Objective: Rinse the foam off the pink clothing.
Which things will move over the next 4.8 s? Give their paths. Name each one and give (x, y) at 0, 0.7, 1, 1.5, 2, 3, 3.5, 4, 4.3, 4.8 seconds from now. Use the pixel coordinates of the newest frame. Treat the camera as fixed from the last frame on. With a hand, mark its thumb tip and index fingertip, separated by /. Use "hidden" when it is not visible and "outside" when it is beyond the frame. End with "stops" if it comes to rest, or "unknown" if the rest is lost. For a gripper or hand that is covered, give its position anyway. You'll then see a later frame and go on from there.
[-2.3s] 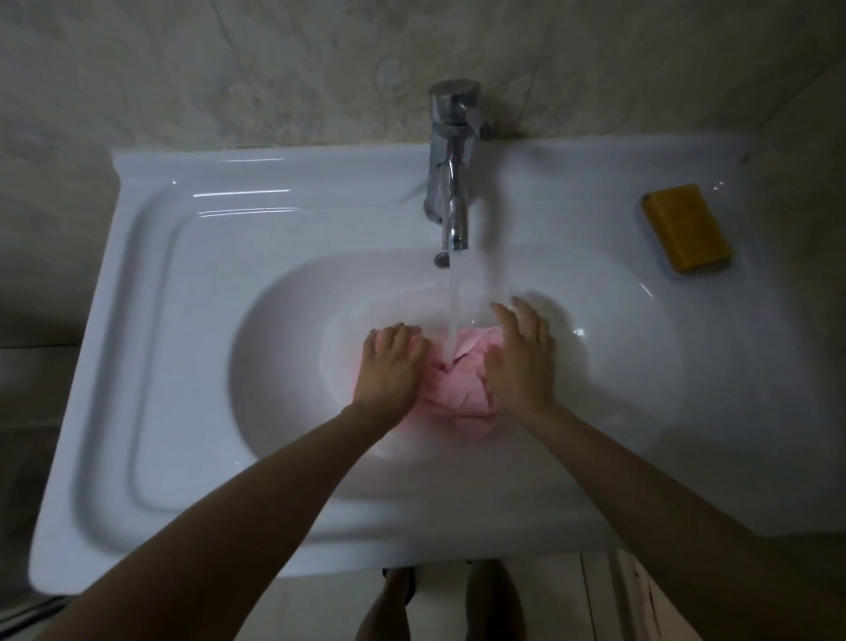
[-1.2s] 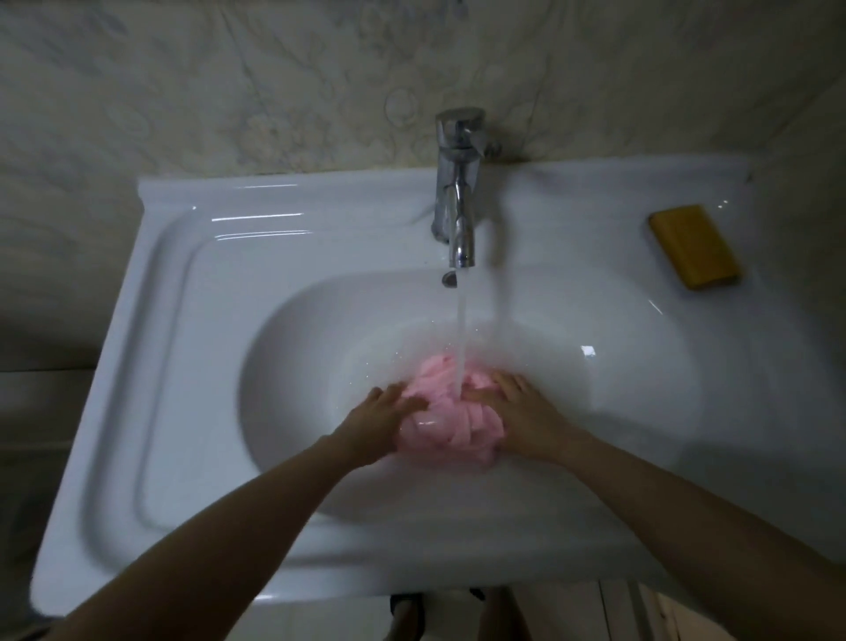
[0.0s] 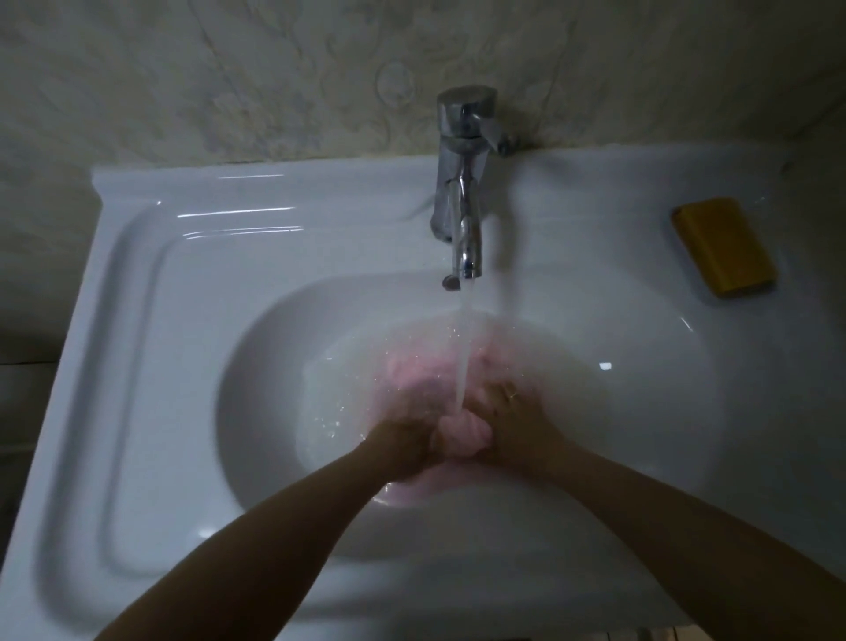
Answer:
pink garment: (455, 412) (475, 447) (454, 433) (451, 434) (449, 436) (450, 423) (444, 422) (444, 418) (450, 427) (457, 443)
left hand: (442, 460)/(423, 461) (430, 418)/(404, 390) (448, 472)/(443, 403) (445, 457)/(424, 430) (428, 453)/(423, 412) (411, 402)/(414, 377) (428, 440)/(450, 405) (419, 427)/(427, 395) (425, 434)/(428, 406) (427, 462)/(431, 410)
right hand: (469, 459)/(470, 413) (499, 398)/(503, 412) (470, 488)/(469, 390) (481, 469)/(471, 406) (463, 435)/(456, 403) (489, 375)/(495, 351) (463, 433)/(461, 396) (473, 423)/(470, 399) (448, 417)/(452, 401) (530, 232)/(546, 151)

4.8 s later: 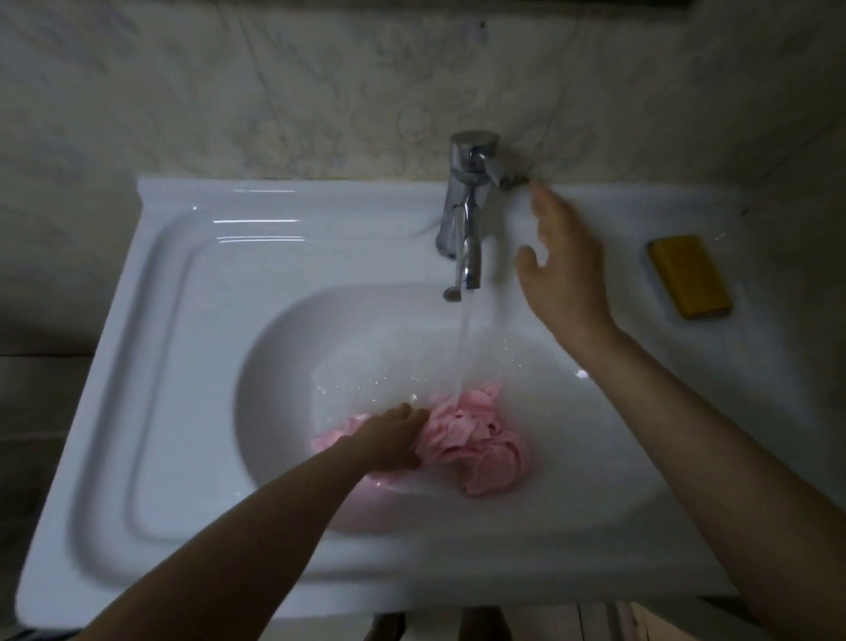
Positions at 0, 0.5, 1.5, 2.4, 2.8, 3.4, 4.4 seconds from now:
pink garment: (449, 443) (441, 434) (434, 407) (450, 356) (448, 371) (444, 390) (430, 405)
chrome faucet lever: (498, 172) (494, 198) stops
left hand: (421, 459)/(426, 412) (408, 451)/(415, 415) (407, 430)/(409, 400) (446, 349)/(460, 346) unknown
right hand: (524, 252)/(539, 186) (524, 277)/(526, 227) (449, 420)/(445, 362) unknown

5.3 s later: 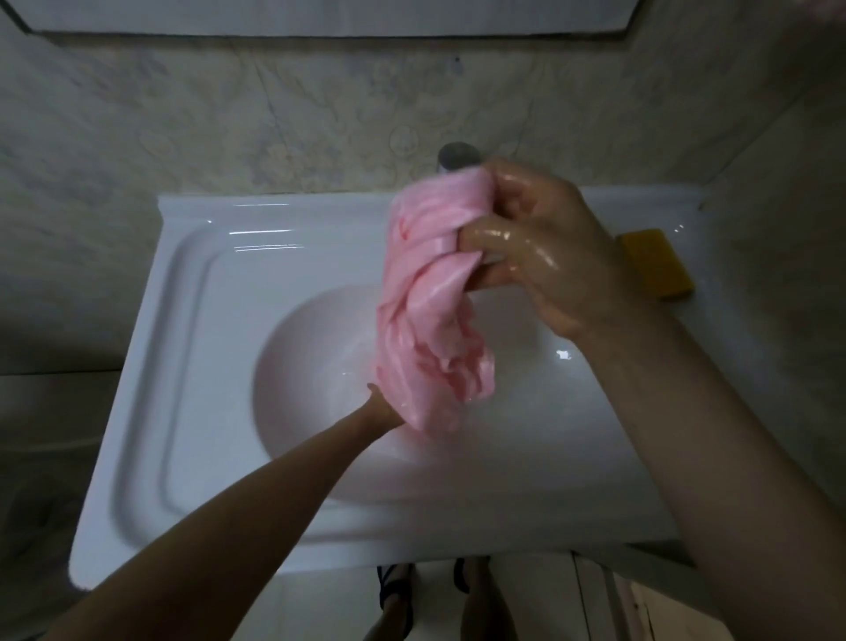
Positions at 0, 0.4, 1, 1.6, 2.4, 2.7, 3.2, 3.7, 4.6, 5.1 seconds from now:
pink garment: (431, 304) (451, 327) (448, 363) (451, 392) (448, 402) (454, 402) (427, 430) (441, 431) (461, 409) (444, 412)
right hand: (443, 245)/(434, 211) (540, 307)/(516, 274) (502, 363)/(494, 350) (448, 382)/(477, 344) (457, 397)/(469, 361) (468, 362)/(513, 333) (415, 406)/(419, 397) (440, 391)/(441, 395) (472, 372)/(487, 339) (443, 427)/(443, 386)

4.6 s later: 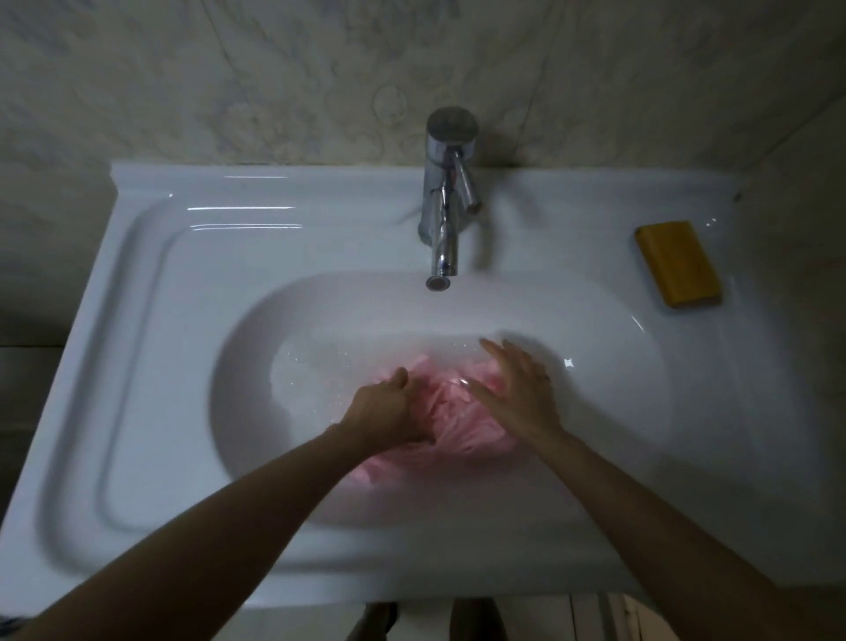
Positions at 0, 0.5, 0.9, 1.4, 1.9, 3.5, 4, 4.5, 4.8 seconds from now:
pink garment: (447, 416) (430, 416) (425, 417) (430, 381) (430, 401) (433, 399) (430, 400) (430, 386) (426, 377)
left hand: (435, 428)/(431, 361) (408, 472)/(411, 397) (402, 412)/(404, 390) (419, 379)/(411, 336) (413, 470)/(413, 371) (418, 439)/(419, 352) (403, 423)/(402, 378) (425, 388)/(417, 371) (414, 418)/(404, 356)
right hand: (461, 377)/(481, 339) (427, 432)/(431, 387) (442, 412)/(431, 391) (434, 376)/(430, 344) (430, 440)/(439, 376) (434, 422)/(445, 347) (438, 380)/(445, 377) (436, 381)/(434, 357) (444, 415)/(438, 352)

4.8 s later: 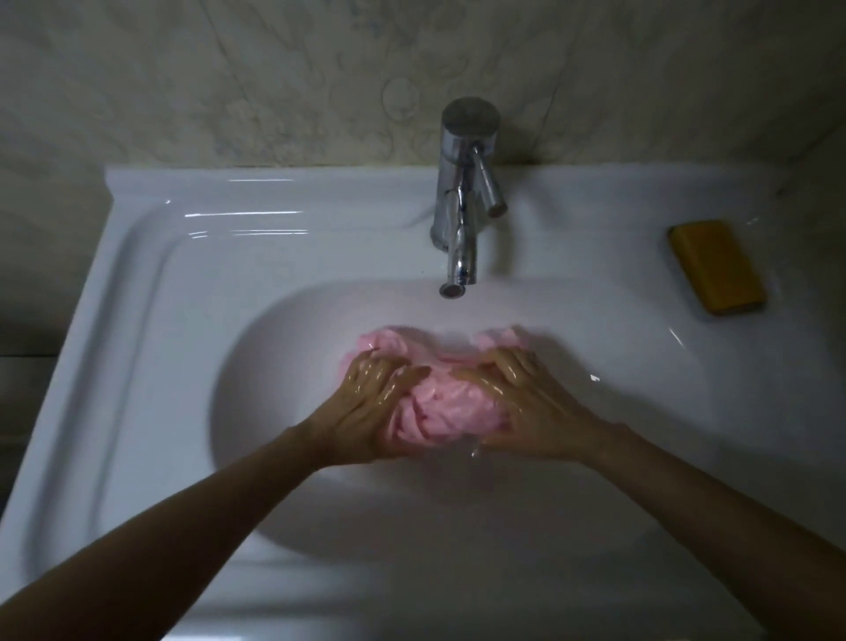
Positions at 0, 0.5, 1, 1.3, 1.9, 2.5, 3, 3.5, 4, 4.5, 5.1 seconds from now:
pink garment: (443, 394) (447, 403) (448, 389) (446, 430) (464, 432) (411, 454) (425, 449) (446, 422) (459, 436) (460, 432) (444, 427)
left hand: (430, 440)/(418, 371) (416, 471)/(426, 379) (417, 429)/(418, 400) (439, 442)/(436, 408) (439, 477)/(436, 388) (422, 447)/(411, 410) (426, 454)/(419, 398) (440, 480)/(419, 413) (432, 415)/(412, 385) (444, 487)/(440, 424) (433, 442)/(438, 398)
right hand: (464, 438)/(456, 366) (443, 429)/(447, 380) (454, 436)/(448, 420) (455, 451)/(457, 428) (510, 377)/(564, 380) (400, 439)/(415, 430) (427, 392)/(436, 404) (464, 484)/(457, 396) (448, 410)/(453, 406) (463, 385)/(526, 370) (454, 409)/(464, 421)

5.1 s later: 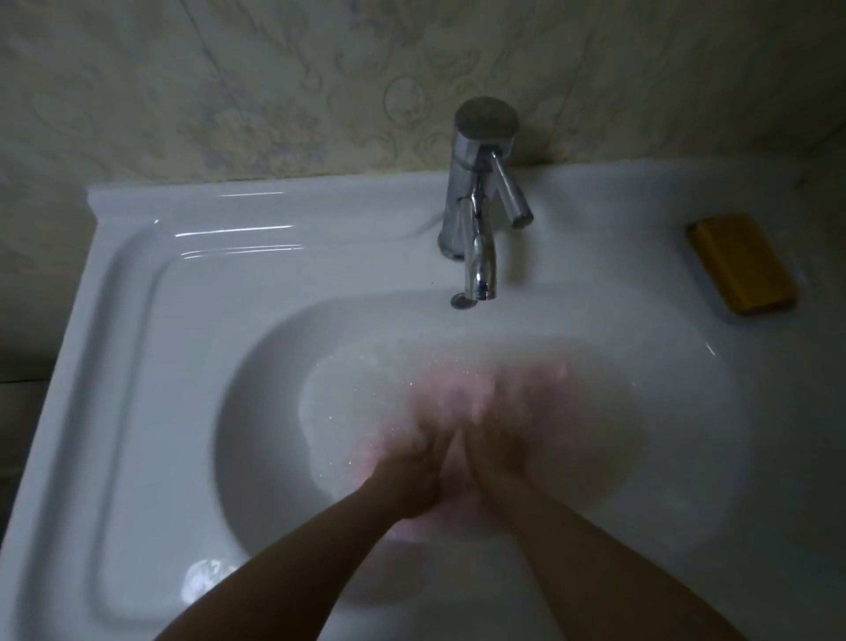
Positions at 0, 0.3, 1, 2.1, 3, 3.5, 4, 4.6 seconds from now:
pink garment: (460, 439) (454, 456) (433, 465) (470, 439) (477, 462) (474, 435) (465, 426) (466, 413)
left hand: (450, 456)/(452, 410) (449, 499)/(422, 410) (438, 465)/(447, 436) (471, 496)/(433, 427) (464, 438)/(455, 423) (479, 497)/(459, 405) (442, 459)/(436, 395) (449, 424)/(449, 393)
right hand: (469, 420)/(479, 431) (476, 406)/(516, 360) (417, 442)/(431, 425) (485, 469)/(469, 405) (479, 437)/(478, 413) (482, 466)/(478, 383) (474, 433)/(474, 396) (473, 411)/(469, 407)

